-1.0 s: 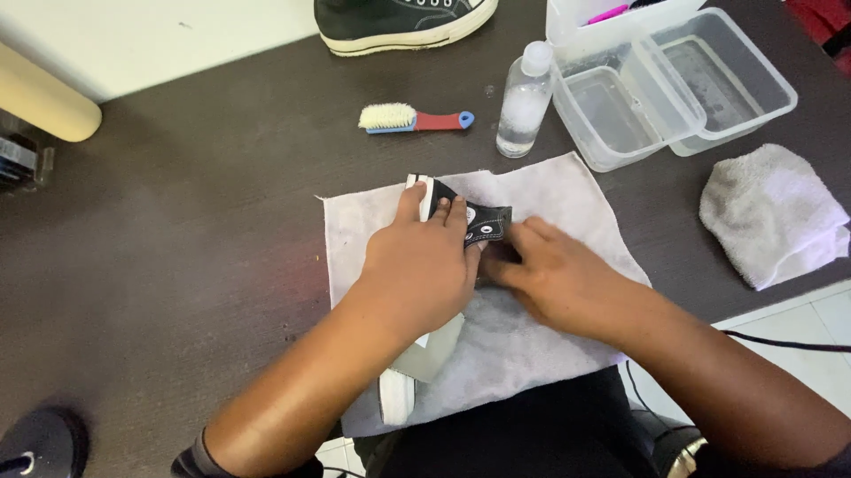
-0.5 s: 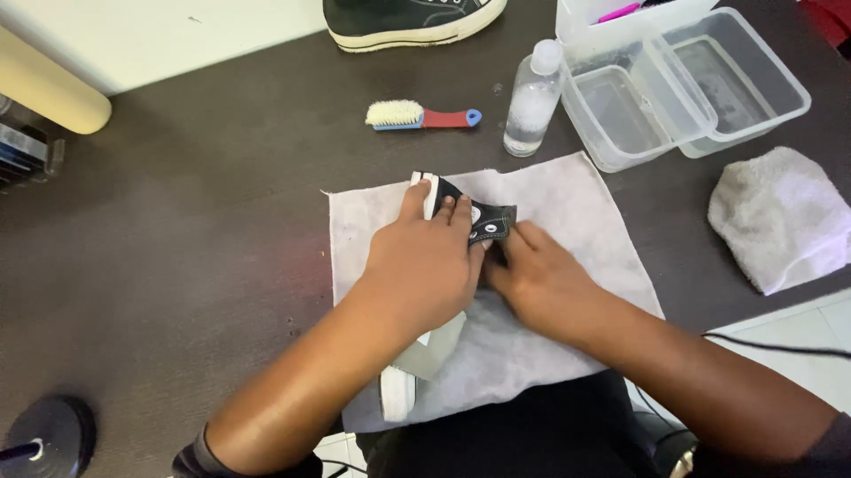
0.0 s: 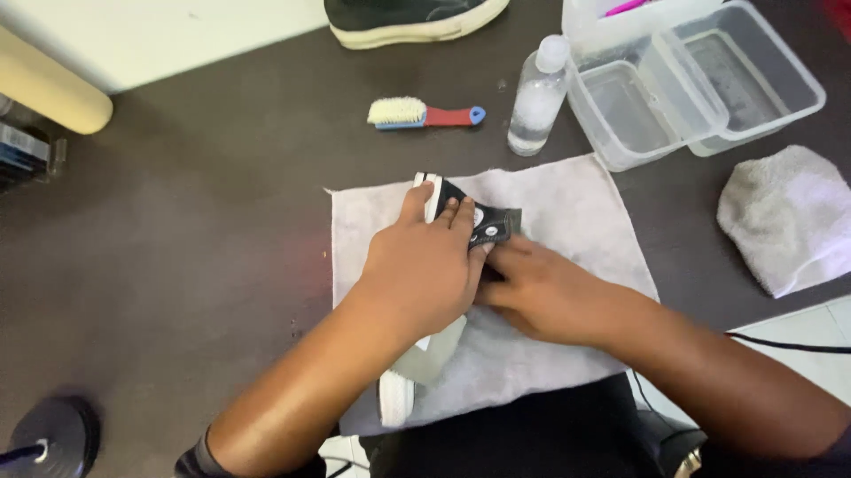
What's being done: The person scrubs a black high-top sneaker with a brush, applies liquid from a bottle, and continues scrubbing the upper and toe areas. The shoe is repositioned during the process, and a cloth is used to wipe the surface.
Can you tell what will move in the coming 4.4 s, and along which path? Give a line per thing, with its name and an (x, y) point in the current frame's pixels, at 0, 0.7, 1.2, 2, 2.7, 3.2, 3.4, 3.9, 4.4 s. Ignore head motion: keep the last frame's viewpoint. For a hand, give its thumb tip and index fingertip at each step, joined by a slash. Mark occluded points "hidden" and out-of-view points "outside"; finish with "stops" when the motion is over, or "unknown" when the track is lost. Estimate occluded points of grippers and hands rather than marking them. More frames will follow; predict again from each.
small dark scrubbing brush: (491, 274) (502, 259) (495, 274) (501, 260) (507, 253) (497, 269) (504, 257) (478, 289) (479, 294)
right hand: (488, 301)/(481, 296) (490, 284)/(491, 279) (492, 299)/(491, 290) (501, 290)/(487, 283) (515, 287)/(506, 276) (492, 300)/(497, 293) (506, 282)/(501, 276) (473, 312)/(473, 304) (472, 331)/(459, 316)

